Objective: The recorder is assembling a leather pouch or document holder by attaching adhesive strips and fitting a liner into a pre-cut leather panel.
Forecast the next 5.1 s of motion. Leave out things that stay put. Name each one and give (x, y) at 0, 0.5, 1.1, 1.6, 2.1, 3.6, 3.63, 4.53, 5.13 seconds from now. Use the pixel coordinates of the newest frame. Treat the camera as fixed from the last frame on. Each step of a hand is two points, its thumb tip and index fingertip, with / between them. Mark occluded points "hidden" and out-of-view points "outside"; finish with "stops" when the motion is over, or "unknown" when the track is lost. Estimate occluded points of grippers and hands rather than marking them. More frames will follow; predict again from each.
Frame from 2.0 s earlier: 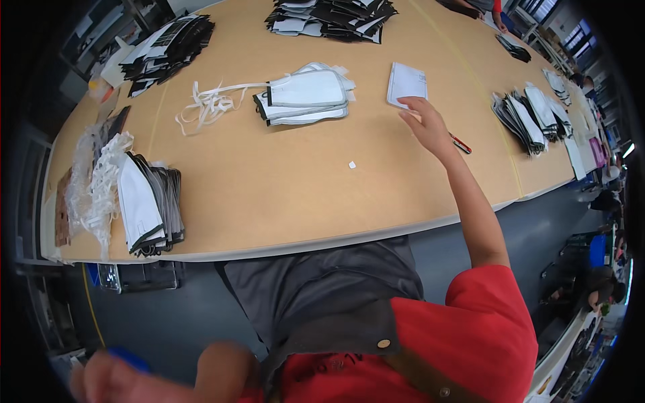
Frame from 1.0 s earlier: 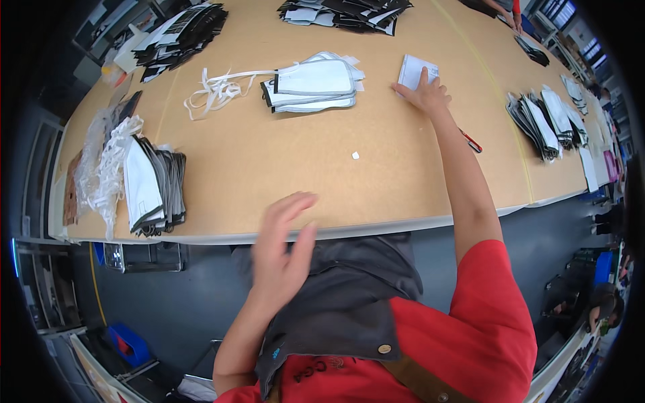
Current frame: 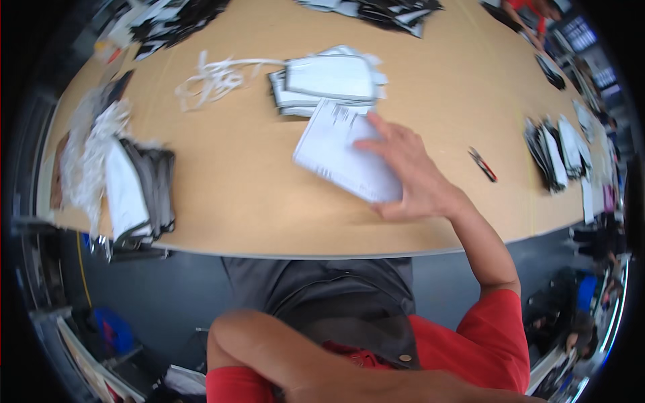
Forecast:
white printed template board with pink back: (350, 153) (310, 199) stops
narrow white tape strip: (256, 61) (256, 61) (244, 64) outside (308, 134) (328, 192) (327, 192) (335, 216) (285, 215)
left hand: outside/(541, 402) outside/(355, 395) (250, 80)/(243, 64) (235, 76)/(225, 65) (271, 120)/(295, 113) (275, 181)/(283, 173) (274, 181)/(283, 173) (279, 193)/(287, 186) (316, 214)/(318, 204)
right hand: (384, 198)/(366, 142) (318, 144)/(304, 102) (254, 64)/(256, 57) outside (335, 130)/(336, 129) outside outside (368, 228)/(368, 230) (306, 227)/(300, 204)

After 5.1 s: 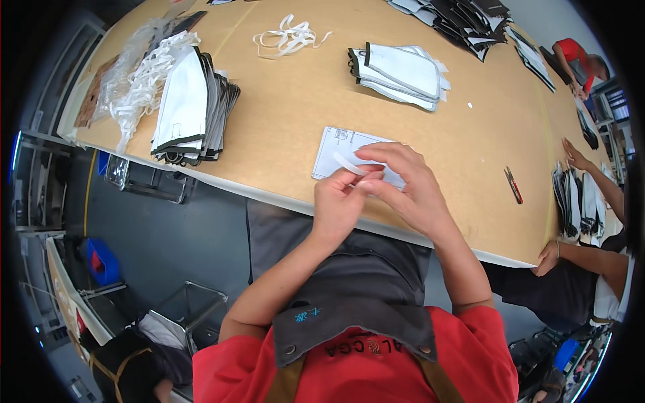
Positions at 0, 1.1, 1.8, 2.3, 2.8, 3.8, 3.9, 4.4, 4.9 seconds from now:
white printed template board with pink back: (357, 159) (366, 167) (366, 165) (366, 166) (364, 165) (365, 167) stops
narrow white tape strip: (350, 166) (338, 133) (336, 134) (337, 134) (340, 133) (339, 134) (340, 134) (370, 137) (383, 142)
left hand: (375, 176)/(377, 168) (336, 172)/(332, 142) unknown
right hand: (370, 180)/(368, 160) (352, 135)/(348, 132) (352, 137)/(345, 132) (352, 136)/(343, 132) (349, 136)/(344, 135) (357, 135)/(352, 137) (358, 135)/(353, 137) (392, 139)/(390, 139) (405, 145)/(402, 145)

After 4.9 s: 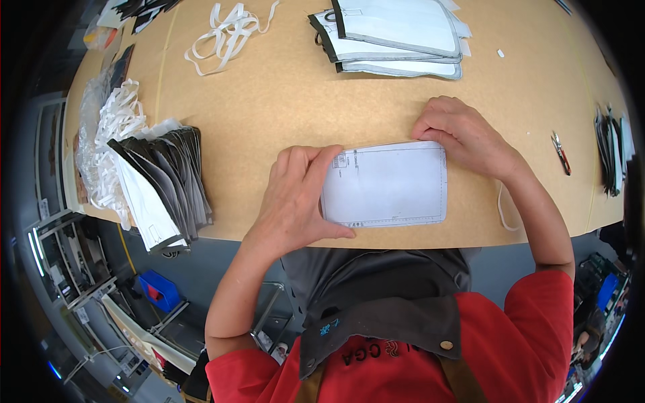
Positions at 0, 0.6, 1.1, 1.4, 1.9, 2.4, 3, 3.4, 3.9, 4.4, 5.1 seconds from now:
white printed template board with pink back: (384, 184) (384, 182) (383, 184) (383, 178) (377, 175) (373, 172) (295, 147) (303, 141) (303, 141) (303, 136) (328, 167)
narrow white tape strip: (397, 142) (432, 136) (434, 138) (429, 134) (426, 144) (424, 144) (349, 112) (346, 119) (345, 125) (344, 123) hidden
left hand: (343, 231)/(341, 149) (339, 235)/(330, 150) (339, 235)/(330, 154) (345, 233)/(326, 161) (359, 230)/(319, 173) (359, 227)/(313, 174) (309, 195)/(248, 172) (323, 183)/(258, 166) (329, 182)/(263, 161) (337, 170)/(263, 157) (314, 216)/(279, 164)
right hand: (427, 136)/(424, 136) (447, 134)/(451, 132) (448, 139)/(450, 138) (452, 147)/(453, 145) (449, 169)/(452, 167) (446, 175)/(448, 175) (360, 128)/(363, 126) (347, 153)/(350, 153) (341, 171)/(340, 161) (333, 195)/(337, 189) (401, 180)/(385, 134)

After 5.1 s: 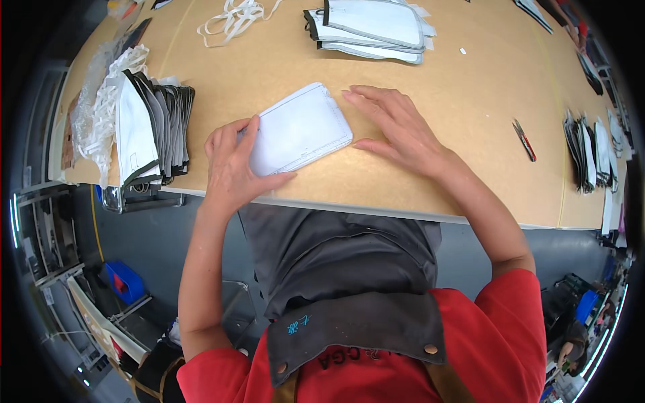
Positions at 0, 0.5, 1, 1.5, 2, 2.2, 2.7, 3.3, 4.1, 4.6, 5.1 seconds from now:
white printed template board with pink back: (299, 129) (297, 131) (344, 152) (346, 137) stops
left hand: (282, 176)/(258, 120) (283, 178)/(260, 119) (337, 188)/(316, 108) (335, 171)/(310, 93) (309, 184)/(303, 182) (307, 180)/(303, 180) (306, 178)/(302, 178) (301, 174)/(287, 168) (314, 170)/(307, 109) (305, 175)/(297, 120) (301, 176)/(291, 124)
right hand: (363, 142)/(350, 94) (357, 145)/(350, 132) (349, 181)/(332, 113) (348, 180)/(323, 129) (351, 176)/(326, 129) (348, 176)/(324, 128) stops

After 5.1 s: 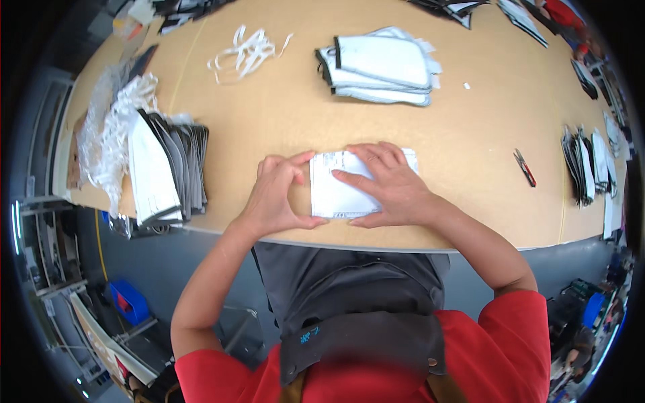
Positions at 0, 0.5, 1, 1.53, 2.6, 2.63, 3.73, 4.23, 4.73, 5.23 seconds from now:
white printed template board with pink back: (363, 183) (369, 178) (496, 123) (505, 131) (373, 212) (371, 211) (359, 206) (360, 205) (357, 205) (353, 205)
white fabric panel with black trim: (382, 60) (382, 60) (376, 61) (407, 40) (329, 205) (327, 204) (334, 207) stops
left hand: (317, 217)/(307, 169) (316, 118)/(294, 91) (336, 64)/(313, 53) (360, 24)/(346, 15) (288, 189)/(324, 193) (286, 189)/(324, 193) (305, 194)/(333, 191) stops
right hand: (360, 220)/(341, 173) (359, 218)/(345, 170) (532, 131)/(490, 87) (543, 147)/(501, 91) (383, 251)/(359, 204) (383, 249)/(358, 202) (377, 241)/(351, 193) (378, 243)/(350, 193) (377, 243)/(348, 194) (374, 243)/(343, 195)

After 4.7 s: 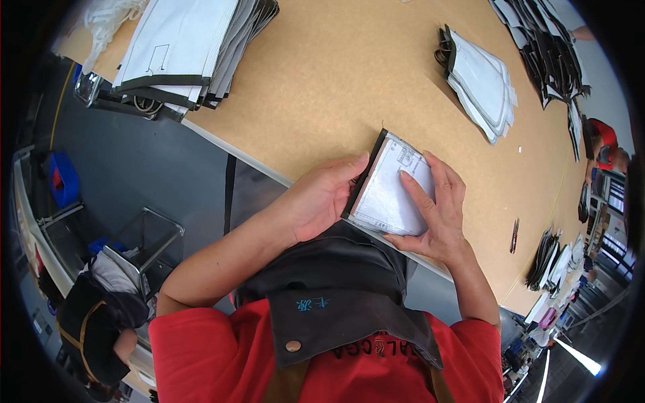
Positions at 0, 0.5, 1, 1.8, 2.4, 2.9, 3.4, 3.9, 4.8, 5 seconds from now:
white fabric panel with black trim: (368, 177) (366, 178) (367, 178) (366, 181) (394, 149) (398, 155) (396, 148) (398, 150) (395, 150) (395, 146)
left hand: (364, 153)/(388, 165) (365, 154)/(388, 166) (356, 131)/(393, 162) (358, 127)/(397, 164) (373, 139)/(400, 163) (396, 190)/(406, 167) (391, 163)/(407, 173) (382, 125)/(414, 167) (370, 111)/(415, 169) (364, 106)/(406, 170)
right hand: (391, 235)/(401, 177) (388, 234)/(397, 175) (389, 234)/(396, 178) (387, 238)/(398, 180) (385, 240)/(394, 186) (385, 240)/(395, 190) (387, 240)/(396, 187) stops

